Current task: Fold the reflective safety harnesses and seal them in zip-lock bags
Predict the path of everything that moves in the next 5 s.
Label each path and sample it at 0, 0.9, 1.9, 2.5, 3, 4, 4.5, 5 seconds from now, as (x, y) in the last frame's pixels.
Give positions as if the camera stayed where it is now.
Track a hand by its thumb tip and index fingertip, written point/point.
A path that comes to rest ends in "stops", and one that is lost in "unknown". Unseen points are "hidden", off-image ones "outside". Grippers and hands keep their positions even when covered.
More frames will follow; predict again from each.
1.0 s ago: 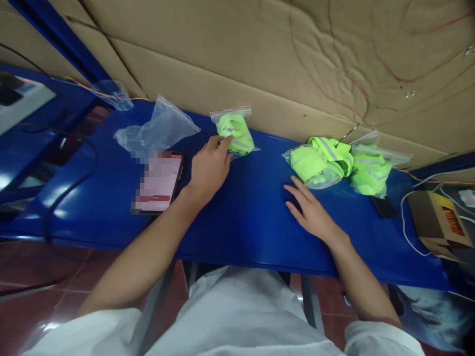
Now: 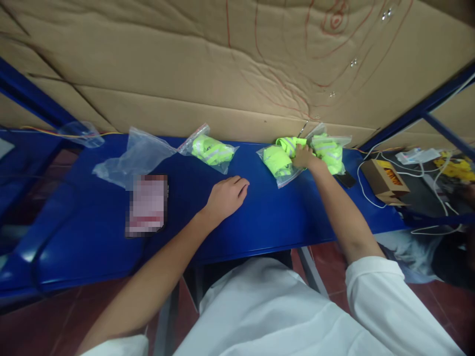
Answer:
neon reflective harness with black buckle: (292, 147) hidden (256, 175) (264, 173) (265, 174) (254, 167) (260, 166) (290, 141)
zip-lock bag with folded harness: (278, 163) (297, 167) (302, 155) stops
left hand: (245, 185)/(248, 186) (297, 185)/(293, 169) (248, 173)/(245, 168) (242, 177)/(228, 164) (262, 197)/(249, 167) (232, 171)/(235, 170) (260, 193)/(257, 171) (255, 190)/(256, 177)

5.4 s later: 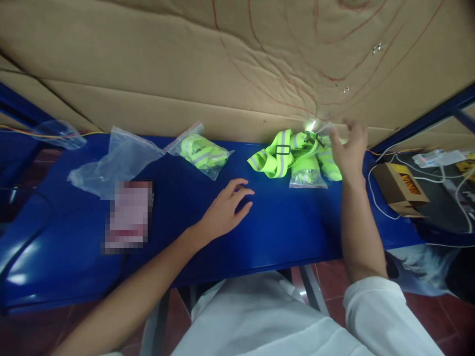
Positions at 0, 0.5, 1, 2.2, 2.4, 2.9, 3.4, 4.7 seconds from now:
neon reflective harness with black buckle: (282, 154) (282, 154) (282, 154) (253, 176) (254, 178) (254, 182) (255, 187) (251, 201)
zip-lock bag with folded harness: (329, 158) (333, 136) (321, 136) (321, 140) stops
left hand: (250, 202)/(254, 195) (250, 205)/(254, 201) (250, 207)/(254, 204) (240, 199)/(242, 178) (235, 191)/(236, 178) (247, 192)/(245, 182) (248, 212)/(253, 193) (247, 197)/(247, 181)
right hand: (328, 133)/(340, 123) (333, 140)/(345, 132) (328, 141)/(338, 135) (260, 202)/(247, 190) (259, 199)/(248, 186) (264, 192)/(260, 189) (276, 178)/(280, 165) (278, 185)/(269, 191)

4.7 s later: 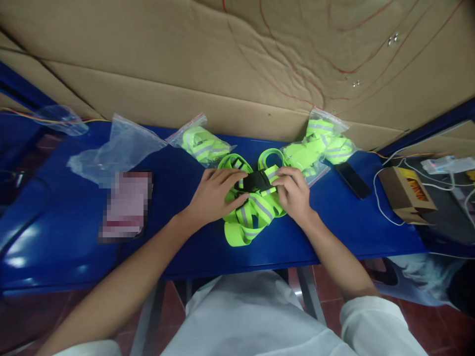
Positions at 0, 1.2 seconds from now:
neon reflective harness with black buckle: (251, 197) (244, 205)
right hand: (279, 183)/(270, 189) (250, 200)/(248, 174)

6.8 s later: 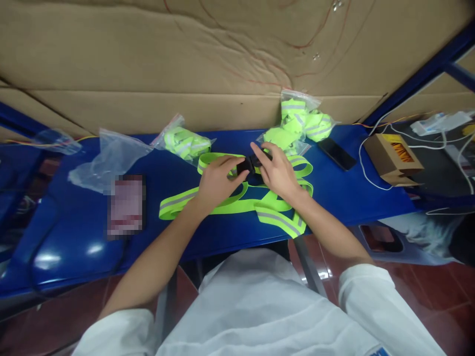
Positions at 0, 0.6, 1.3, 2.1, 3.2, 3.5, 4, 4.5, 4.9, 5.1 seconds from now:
neon reflective harness with black buckle: (249, 193) (245, 193) (247, 192) (249, 187) (242, 189) (242, 196) (241, 197) (241, 199) (241, 202) (244, 203)
left hand: (244, 169)/(244, 160) (242, 176)/(245, 167) (249, 177)/(248, 167) (245, 188)/(233, 146) (235, 165)/(231, 141) (231, 166)/(226, 169) (235, 168)/(234, 150) (235, 167)/(243, 178) (248, 179)/(245, 170) (255, 188)/(252, 176)
right hand: (264, 162)/(250, 144) (262, 171)/(253, 146) (263, 168)/(260, 142) (250, 181)/(255, 149) (240, 178)/(236, 161) (247, 186)/(246, 172) (237, 198)/(236, 188) (248, 169)/(246, 174) (235, 195)/(232, 190) (237, 199)/(234, 192)

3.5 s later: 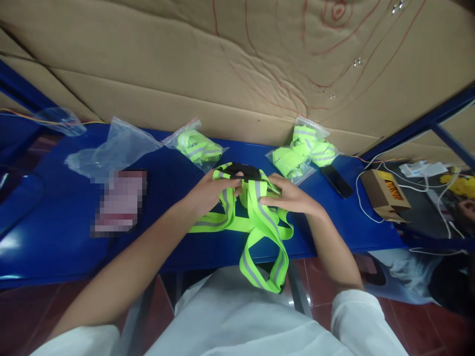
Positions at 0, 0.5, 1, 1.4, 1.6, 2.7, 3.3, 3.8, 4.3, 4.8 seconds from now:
neon reflective harness with black buckle: (251, 211) (251, 212) (250, 214) (250, 217) (251, 218) (245, 215) (243, 223) (260, 209) (309, 145) (283, 192)
left hand: (248, 181)/(240, 182) (251, 183)/(250, 165) (253, 183)/(255, 193) (261, 195)/(257, 185) (266, 205)/(262, 193) (256, 191)/(251, 178) (260, 202)/(257, 193) (275, 228)/(283, 208) (352, 202)/(343, 137) (304, 201)/(302, 179)
right hand: (258, 202)/(255, 187) (248, 213)/(245, 201) (263, 186)/(257, 189) (245, 209)/(240, 203) (244, 213)/(240, 205) (255, 189)/(250, 189) (256, 205)/(245, 184) (281, 176)/(267, 155) unknown

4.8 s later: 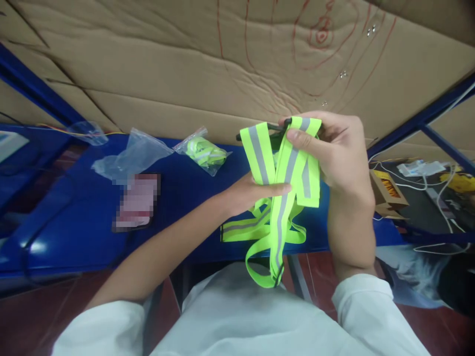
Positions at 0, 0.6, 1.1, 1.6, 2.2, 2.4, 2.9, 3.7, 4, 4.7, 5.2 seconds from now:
neon reflective harness with black buckle: (278, 183) (265, 169) (263, 190) (252, 185) (255, 178) (262, 170) (246, 176) (256, 167) (249, 162) (262, 157) (259, 158)
left hand: (295, 189)/(296, 173) (282, 163)/(282, 144) (283, 181)/(289, 176) (272, 169)/(275, 165) (268, 169)/(276, 161) (277, 175)/(280, 179) (269, 167)/(267, 180) (275, 176)/(280, 173) (269, 174)/(271, 174) (275, 184)/(282, 175) (266, 182)/(266, 172)
right hand: (284, 133)/(283, 123) (278, 117)/(276, 96) (284, 118)/(283, 132) (271, 137)/(266, 143) (258, 139)/(253, 128) (277, 128)/(273, 134) (256, 143)/(245, 133) (264, 129)/(263, 132) (247, 158)/(248, 134) (275, 117)/(264, 127) (272, 120)/(264, 131)

